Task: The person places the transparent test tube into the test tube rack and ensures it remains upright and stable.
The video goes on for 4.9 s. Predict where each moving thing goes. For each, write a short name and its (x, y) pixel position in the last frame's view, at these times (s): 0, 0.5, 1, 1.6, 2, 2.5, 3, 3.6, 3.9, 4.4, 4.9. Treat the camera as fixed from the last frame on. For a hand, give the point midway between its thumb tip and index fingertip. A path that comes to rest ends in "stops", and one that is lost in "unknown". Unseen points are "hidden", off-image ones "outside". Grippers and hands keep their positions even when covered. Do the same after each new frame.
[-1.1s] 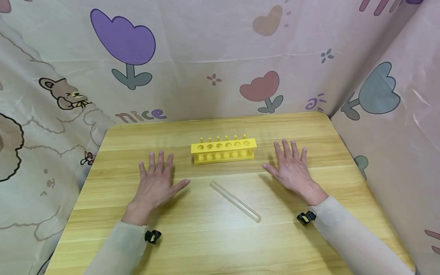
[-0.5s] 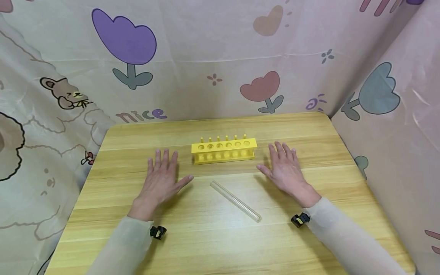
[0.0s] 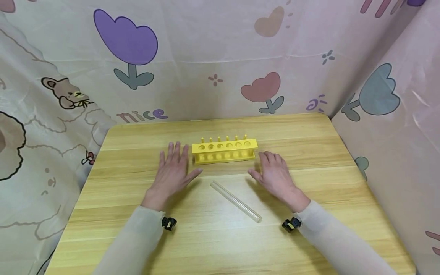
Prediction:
transparent test tube: (236, 202) (236, 202) (236, 202) (235, 201) (235, 201) (234, 201) (242, 178) (249, 162) (252, 152) (250, 128) (246, 128)
left hand: (188, 157) (196, 153) (197, 149) stops
right hand: (251, 163) (237, 178) (231, 189) (229, 199) (229, 200) (229, 202) (231, 184) (242, 167) (245, 161) (242, 132) (238, 128)

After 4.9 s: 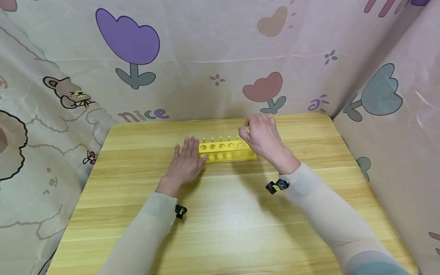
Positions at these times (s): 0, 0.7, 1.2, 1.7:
transparent test tube: (248, 128) (244, 136) stops
right hand: (240, 128) (237, 138) stops

